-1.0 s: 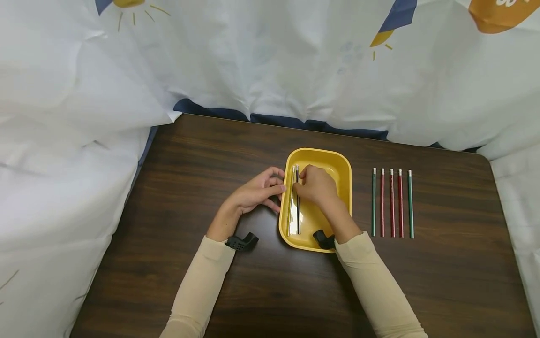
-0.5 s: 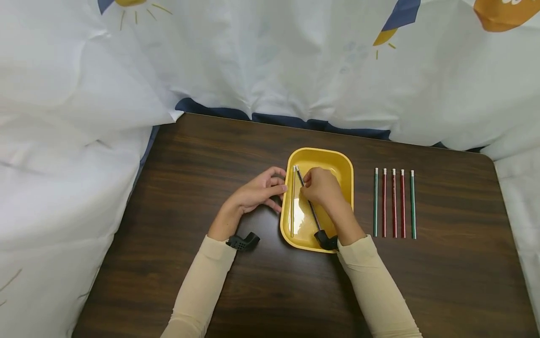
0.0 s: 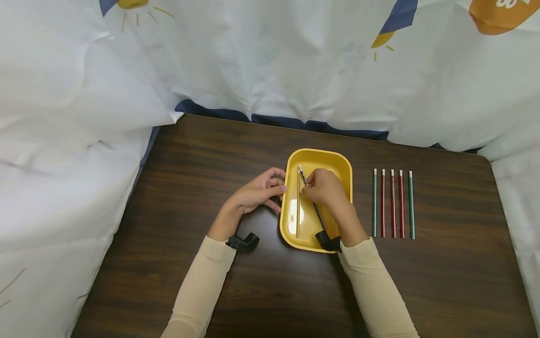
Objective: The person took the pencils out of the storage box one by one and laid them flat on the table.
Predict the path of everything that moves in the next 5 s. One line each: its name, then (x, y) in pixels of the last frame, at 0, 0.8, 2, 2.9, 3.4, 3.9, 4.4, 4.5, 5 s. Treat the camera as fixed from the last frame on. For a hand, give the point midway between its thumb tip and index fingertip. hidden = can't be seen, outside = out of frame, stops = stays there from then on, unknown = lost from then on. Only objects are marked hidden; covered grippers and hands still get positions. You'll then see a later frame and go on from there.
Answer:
dark blue pencil: (313, 199) (318, 188) (379, 183) (414, 189) (426, 196) (424, 202) stops
right hand: (300, 191) (310, 177) (376, 171) (413, 177) (424, 183) (423, 189) (420, 192) stops

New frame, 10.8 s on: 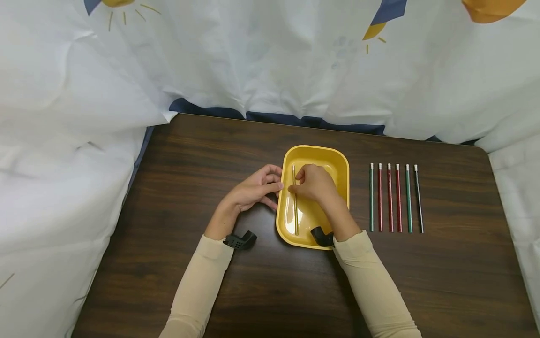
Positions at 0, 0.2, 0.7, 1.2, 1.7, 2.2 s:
yellow pencil: (295, 200) (296, 200) (297, 199) (304, 195) (306, 193) (312, 186)
right hand: (286, 186) (286, 187) (285, 190) (292, 190) (295, 184) (301, 177)

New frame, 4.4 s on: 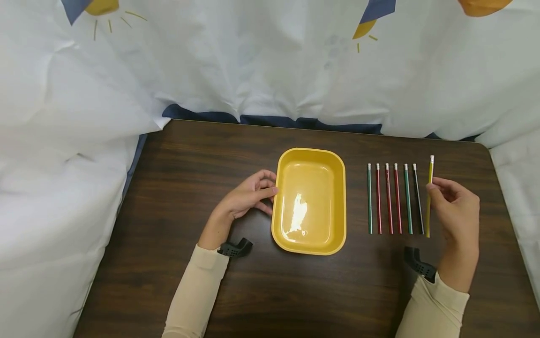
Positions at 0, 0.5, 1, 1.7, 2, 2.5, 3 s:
right hand: (426, 184) (431, 184) (424, 187) (421, 186) (421, 185) (424, 184) (434, 172)

